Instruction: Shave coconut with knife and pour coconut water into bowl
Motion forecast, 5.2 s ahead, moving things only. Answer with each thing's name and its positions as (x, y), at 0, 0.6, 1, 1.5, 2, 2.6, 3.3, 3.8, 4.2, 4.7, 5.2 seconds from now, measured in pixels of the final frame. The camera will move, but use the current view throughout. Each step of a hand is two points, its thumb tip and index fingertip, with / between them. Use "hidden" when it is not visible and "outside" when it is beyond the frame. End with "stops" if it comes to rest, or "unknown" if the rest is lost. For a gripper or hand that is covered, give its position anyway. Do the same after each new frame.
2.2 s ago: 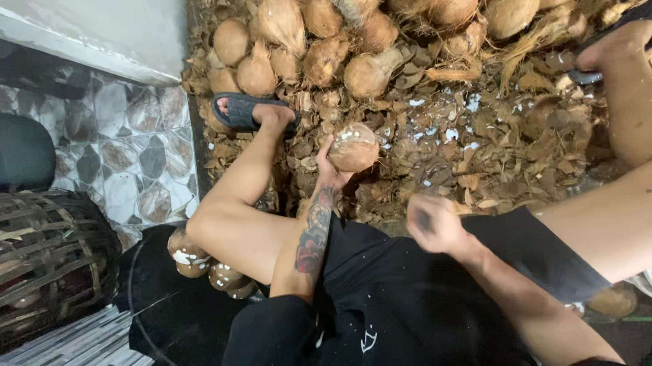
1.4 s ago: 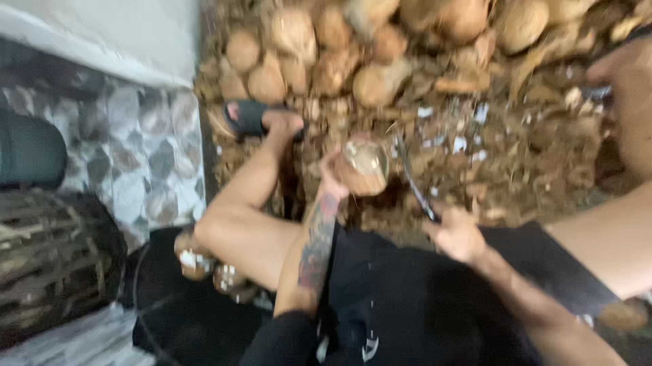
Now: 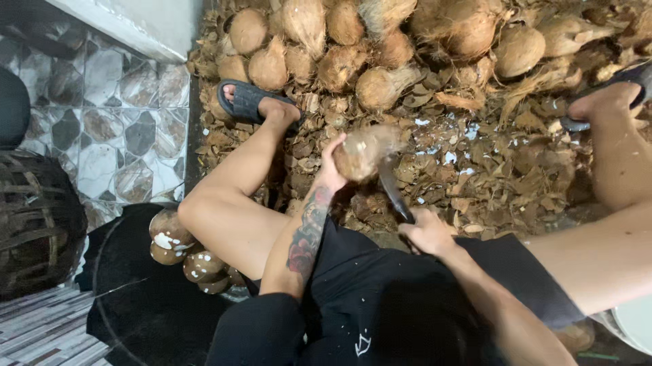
curved knife with black handle: (393, 188) (482, 297) (422, 183) (419, 200) (397, 193) (400, 188) (408, 206) (425, 220) (469, 151) (425, 192) (407, 197)
left hand: (347, 138)/(358, 142) (346, 135)/(354, 139) (340, 135)/(353, 133) (350, 139)/(361, 141) (351, 139)/(361, 145) (350, 139)/(356, 141) (351, 152)/(361, 155) (351, 140)/(356, 149) (344, 137)/(358, 143) (342, 140)/(354, 139) (361, 145)/(357, 139)
right hand: (404, 236)/(408, 239) (416, 242)/(421, 250) (418, 225)/(422, 231) (408, 231)/(410, 239) (402, 231)/(409, 231) (410, 215)/(414, 225) (403, 232)/(407, 231) (396, 226)/(398, 214) (436, 210)/(439, 227) (417, 232)/(420, 252) (410, 233)/(414, 242)

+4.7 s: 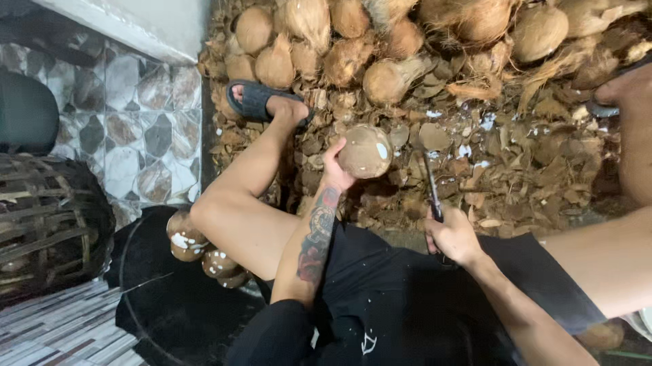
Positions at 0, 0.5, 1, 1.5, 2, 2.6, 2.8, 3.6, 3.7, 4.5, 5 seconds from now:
curved knife with black handle: (432, 188) (413, 194) (510, 293) (448, 187) (419, 170) (419, 176) (452, 165) (403, 180) (395, 183) (386, 190) (388, 187)
left hand: (347, 137)/(360, 135) (366, 142)/(363, 135) (353, 134)/(362, 143) (363, 136)/(366, 134) (331, 130)/(351, 123) (335, 124)/(376, 121) (352, 132)/(367, 136) (359, 133)/(361, 143) (362, 132)/(364, 143) (362, 130)/(371, 138) (364, 133)/(371, 143)
right hand: (423, 229)/(427, 250) (417, 231)/(421, 239) (427, 235)/(428, 234) (414, 240)/(416, 249) (412, 225)/(417, 227) (417, 223)/(422, 227) (423, 227)/(428, 229) (402, 227)/(410, 230) (406, 232)/(409, 225) stops

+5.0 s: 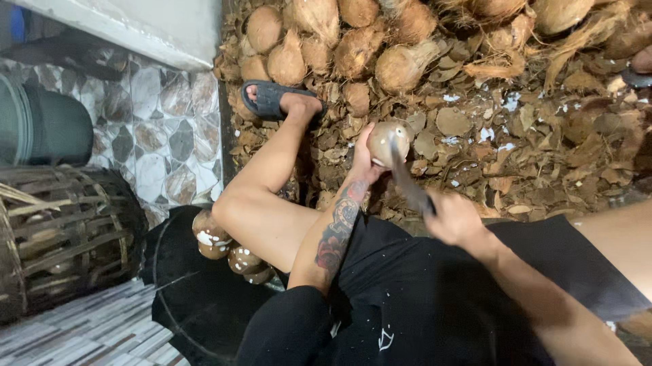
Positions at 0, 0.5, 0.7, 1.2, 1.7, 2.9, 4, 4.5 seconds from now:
curved knife with black handle: (405, 180) (428, 167) (434, 172) (412, 220) (425, 168) (440, 153) (434, 146) (435, 136)
left hand: (377, 126)/(385, 136) (377, 128)/(388, 136) (374, 125)/(392, 131) (379, 129)/(389, 139) (391, 134)/(389, 138) (373, 128)/(393, 134) (370, 129)/(383, 125) (376, 126)/(386, 131)
right hand: (429, 229)/(432, 220) (427, 221)/(433, 222) (431, 219)/(436, 211) (426, 231)/(434, 219) (430, 220)/(436, 213) (441, 207)/(446, 206) (435, 184)/(443, 174) (437, 175)/(446, 158)

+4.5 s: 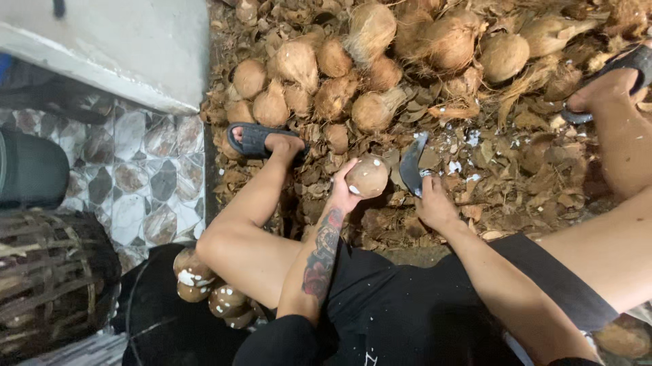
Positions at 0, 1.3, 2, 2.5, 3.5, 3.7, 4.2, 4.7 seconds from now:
shelled brown coconut: (367, 177) (173, 327) (175, 342) (175, 346) (224, 343) (242, 342) (244, 322) (244, 322)
curved knife with black handle: (412, 168) (419, 180) stops
left hand: (357, 160)/(366, 164) (167, 325)/(187, 305) (190, 327)/(186, 341) (176, 345)/(195, 347) (212, 365)/(238, 343) outside/(249, 346) (172, 331)/(203, 320) (62, 167)/(87, 150)
right hand: (416, 203)/(423, 187) (198, 303)/(201, 290) (254, 291)/(259, 280) (251, 291)/(255, 280) (248, 290)/(255, 277) (247, 291)/(252, 279) (230, 262)/(233, 257) (296, 70)/(286, 72)

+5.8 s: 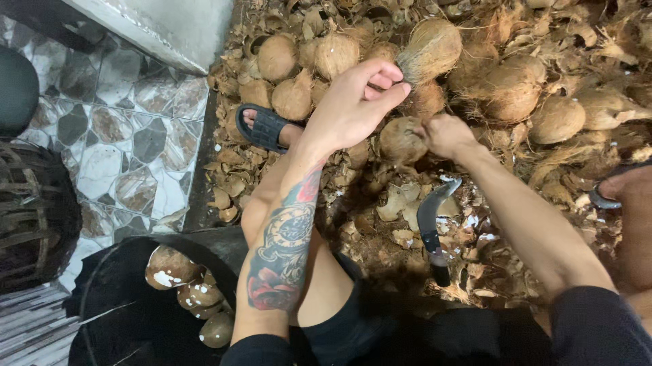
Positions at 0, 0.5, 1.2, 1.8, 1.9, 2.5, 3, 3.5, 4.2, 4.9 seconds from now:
hairy brown coconut: (403, 141) (485, 148) (498, 175) (493, 167) (484, 170) (486, 169) (483, 179) (480, 177) (503, 161) (505, 189)
tuft of coconut husk fiber: hidden (544, 153) (543, 156) (564, 165) (552, 171) (553, 147) (531, 146) (537, 151) (559, 129) (627, 123)
left hand: (407, 94)/(403, 88) (492, 144)/(502, 113) (519, 207)/(519, 146) (512, 196)/(525, 130) (510, 185)/(517, 135) (520, 214)/(530, 146) (519, 214)/(506, 155) (514, 209)/(500, 151) (519, 204)/(536, 147) (525, 215)/(528, 160)
right hand: (417, 136)/(428, 145) (567, 147)/(552, 144) (540, 152)/(535, 168) (543, 176)/(543, 162) (532, 178)/(533, 173) (535, 157)/(530, 157) (521, 158)/(521, 156) (519, 159)/(528, 171) (546, 137)/(547, 138) (633, 154)/(603, 142)

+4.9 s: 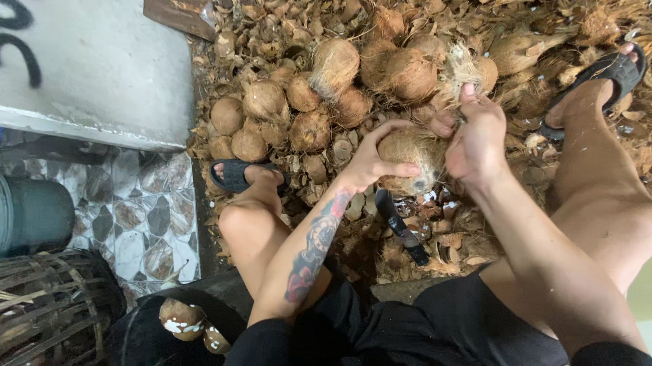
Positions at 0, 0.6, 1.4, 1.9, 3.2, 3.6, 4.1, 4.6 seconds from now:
curved knife with black handle: (395, 222) (395, 222) (395, 222) (395, 222) (421, 289) (361, 259) (345, 266) (362, 263)
hairy brown coconut: (412, 161) (422, 158) (382, 175) (337, 186) (328, 209) (331, 206) (339, 209) (336, 211)
tuft of coconut husk fiber: (461, 73) (418, 100) (485, 57) (521, 106) hidden hidden hidden hidden
left hand: (417, 179)/(415, 130) (435, 183)/(432, 122) (355, 187)/(387, 147) (312, 177)/(345, 167) (303, 198)/(326, 197) (313, 195)/(331, 193) (327, 196)/(333, 192) (319, 197)/(336, 197)
right hand: (475, 97)/(459, 94) (445, 98)/(438, 123) (510, 59)/(513, 45) (509, 138)/(531, 115) (379, 288)/(380, 287) (374, 317)/(375, 313) (370, 321)/(376, 328) (389, 289)/(393, 302)

